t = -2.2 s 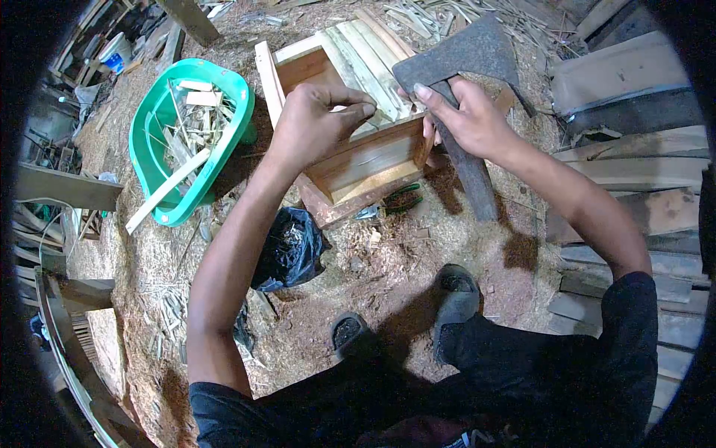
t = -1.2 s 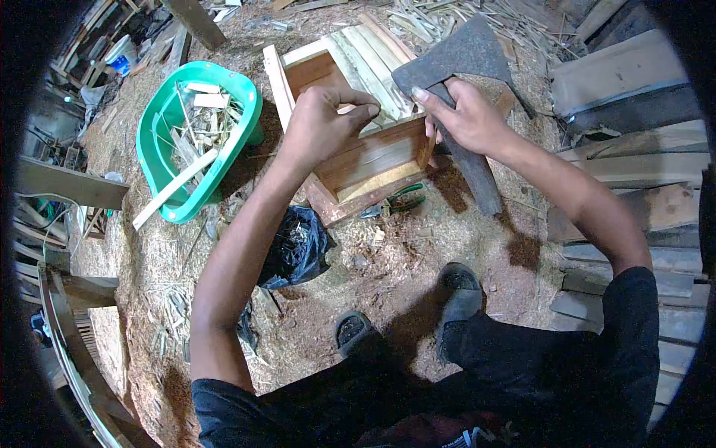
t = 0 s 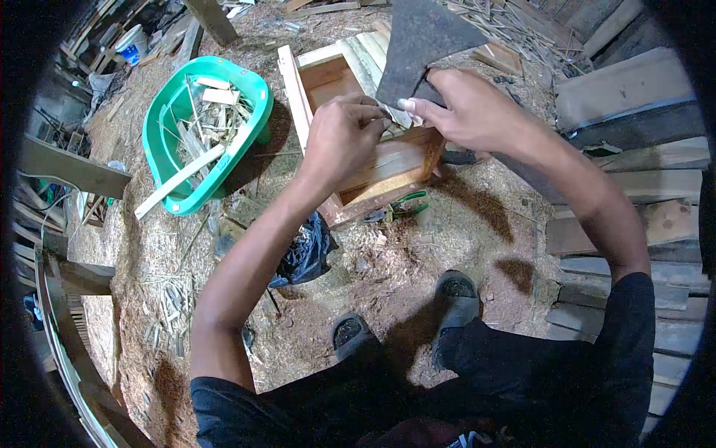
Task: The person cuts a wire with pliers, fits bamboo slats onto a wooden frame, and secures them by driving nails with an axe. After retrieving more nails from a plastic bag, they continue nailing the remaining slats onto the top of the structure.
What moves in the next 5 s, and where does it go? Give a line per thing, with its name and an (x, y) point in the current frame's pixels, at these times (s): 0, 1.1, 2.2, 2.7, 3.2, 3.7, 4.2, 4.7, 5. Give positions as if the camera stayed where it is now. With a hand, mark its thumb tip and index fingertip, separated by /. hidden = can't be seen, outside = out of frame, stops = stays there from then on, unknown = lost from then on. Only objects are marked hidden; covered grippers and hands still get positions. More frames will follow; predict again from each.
axe with dark head and wooden handle: (423, 58) (416, 70) (414, 59) (410, 68) (422, 31) outside (397, 51) (400, 60) (409, 55)
right hand: (407, 105)/(423, 96) (411, 110)/(432, 99) (409, 100)/(432, 92) (410, 105)/(432, 102) (401, 68)/(418, 63) (365, 15)/(388, 17) (402, 91)/(423, 78) (412, 100)/(432, 90) (409, 98)/(432, 97)

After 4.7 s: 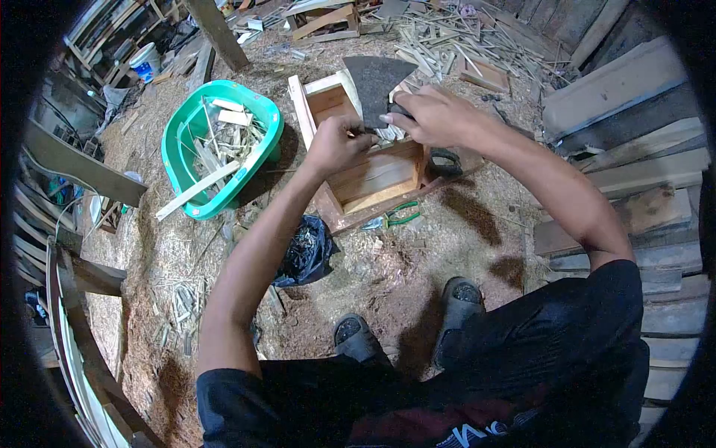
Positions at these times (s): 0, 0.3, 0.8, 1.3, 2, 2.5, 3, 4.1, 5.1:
axe with dark head and wooden handle: (380, 90) (386, 86) (385, 94) (397, 86) (384, 101) (395, 86) (406, 83) (395, 82) (390, 91)
left hand: (374, 139)/(370, 133) (371, 139)/(373, 131) (372, 139)/(369, 133) (365, 170)/(371, 144) (371, 176)/(379, 141) (372, 162)/(370, 136) (375, 135)/(368, 132) stops

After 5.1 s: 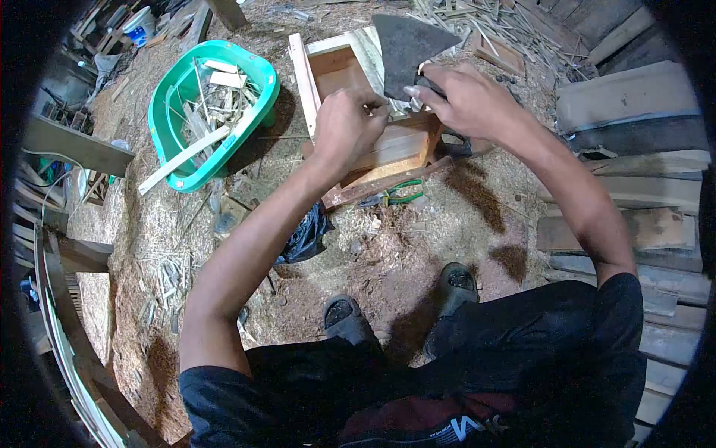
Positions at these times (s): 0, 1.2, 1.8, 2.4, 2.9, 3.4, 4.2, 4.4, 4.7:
axe with dark head and wooden handle: (412, 58) (424, 48) (405, 56) (407, 55) (407, 51) (410, 39) (419, 49) (406, 62) (407, 50)
right hand: (414, 90)/(432, 85) (417, 79)/(435, 81) (408, 89)/(428, 83) (411, 88)/(431, 86) (413, 84)/(433, 86) (408, 77)/(425, 72) (416, 83)/(436, 84) (408, 92)/(428, 91) (409, 89)/(426, 81)

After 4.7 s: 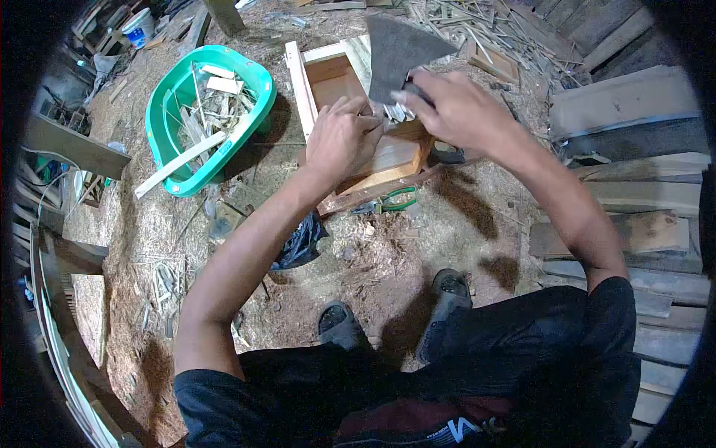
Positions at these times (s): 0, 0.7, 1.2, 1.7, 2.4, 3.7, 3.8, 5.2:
axe with dark head and wooden handle: (401, 60) (408, 43) (401, 57) (395, 72) (399, 50) (394, 74) (396, 54) (394, 75)
right hand: (402, 98)/(419, 90) (408, 76)/(425, 79) (403, 88)/(421, 85) (401, 100)/(417, 93) (401, 85)/(420, 86) (405, 94)/(418, 94) (404, 82)/(415, 82) (397, 102)/(415, 101)

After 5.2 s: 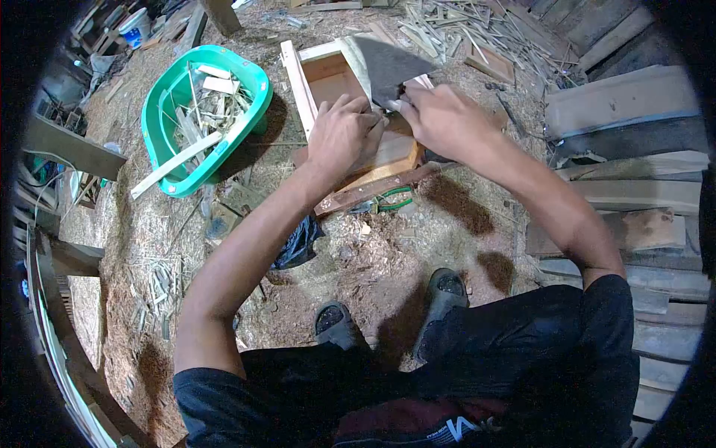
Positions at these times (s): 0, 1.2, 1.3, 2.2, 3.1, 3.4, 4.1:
axe with dark head and wooden handle: (392, 74) (394, 72) (396, 53) (400, 45) (392, 72) (393, 52) (429, 59)
right hand: (394, 101)/(412, 101) (401, 95)/(415, 97) (403, 86)/(417, 88) (399, 78)/(414, 80) (399, 96)/(413, 97) (396, 87)/(410, 85) (418, 85)/(430, 93)

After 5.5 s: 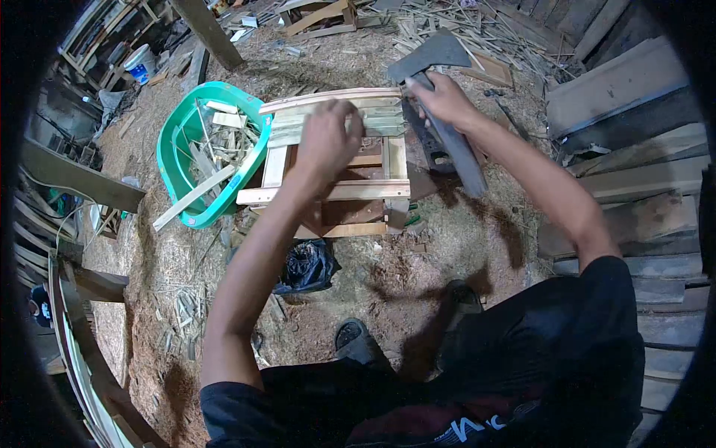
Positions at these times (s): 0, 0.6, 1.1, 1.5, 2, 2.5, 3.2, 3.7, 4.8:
axe with dark head and wooden handle: (431, 73) (416, 89) (413, 97) (418, 91) (431, 78) (436, 79) (439, 78) (442, 91) (446, 88)
left hand: (362, 111)/(352, 113) (382, 103)/(365, 82) unknown
right hand: (407, 82)/(414, 90) (413, 123)/(427, 117) (416, 125)/(432, 122) (417, 122)/(433, 126) (421, 105)/(431, 102) (418, 110)/(434, 111) (421, 108)/(432, 109) (419, 120)/(437, 122) (425, 108)/(435, 113)

